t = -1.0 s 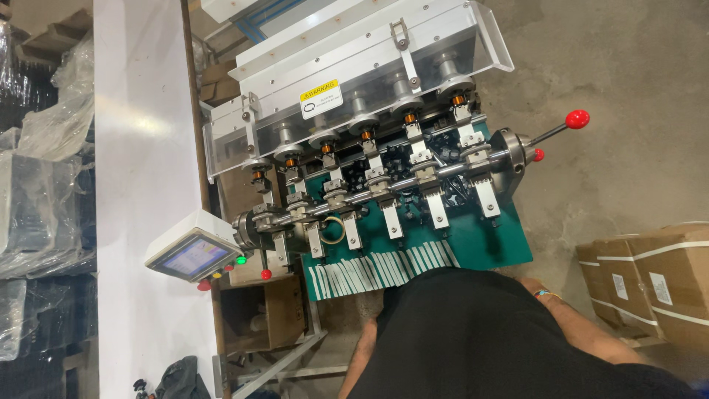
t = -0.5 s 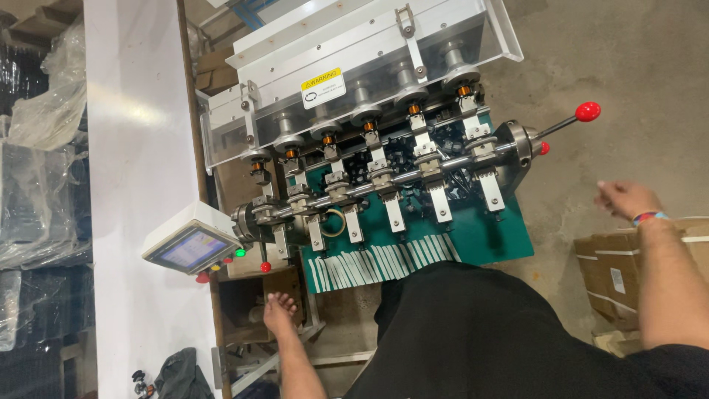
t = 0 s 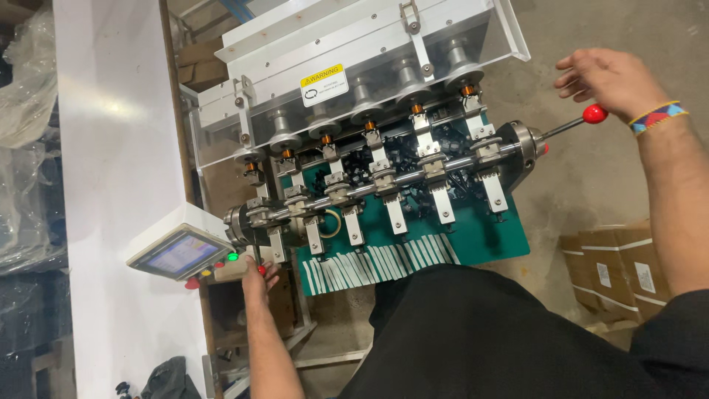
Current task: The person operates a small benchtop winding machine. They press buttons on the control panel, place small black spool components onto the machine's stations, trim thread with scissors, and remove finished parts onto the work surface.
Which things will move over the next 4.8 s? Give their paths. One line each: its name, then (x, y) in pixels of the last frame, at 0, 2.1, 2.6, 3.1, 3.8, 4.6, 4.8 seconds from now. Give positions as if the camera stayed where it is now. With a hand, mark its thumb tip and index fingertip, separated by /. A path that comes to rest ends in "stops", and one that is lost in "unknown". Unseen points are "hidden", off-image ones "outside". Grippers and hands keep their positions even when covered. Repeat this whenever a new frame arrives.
left hand: (247, 253)/(266, 256) (238, 239)/(265, 234) (219, 250)/(251, 233) (225, 254)/(255, 243) (385, 319)/(393, 331) (382, 311)/(386, 317) (371, 307)/(376, 312)

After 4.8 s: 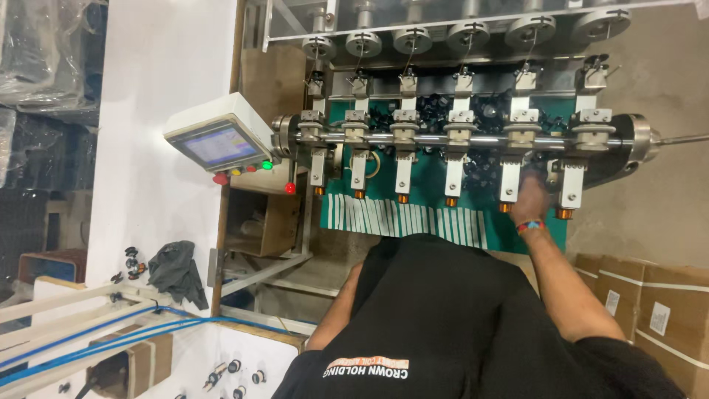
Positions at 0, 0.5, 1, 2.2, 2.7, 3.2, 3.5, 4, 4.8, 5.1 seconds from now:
black-handled scissors: hidden (447, 233) (433, 236) (434, 232) (432, 234) (434, 239) (440, 242) (462, 244) (655, 131) (645, 127)
left hand: (385, 258)/(385, 264) (347, 241)/(351, 248) (330, 240)/(343, 243) (314, 234)/(341, 225) (325, 231)/(344, 224) (331, 229)/(347, 226) (336, 228)/(349, 230) (364, 239)/(364, 234) (592, 100)/(575, 99) (584, 94)/(568, 98)
right hand: (506, 180)/(518, 175) (446, 242)/(457, 229) (428, 242)/(441, 230) (429, 241)/(443, 230) (427, 242)/(441, 232) (428, 245)/(443, 235) (435, 247)/(449, 238) (464, 255)/(472, 240) (657, 156)/(661, 106) (660, 143)/(652, 108)

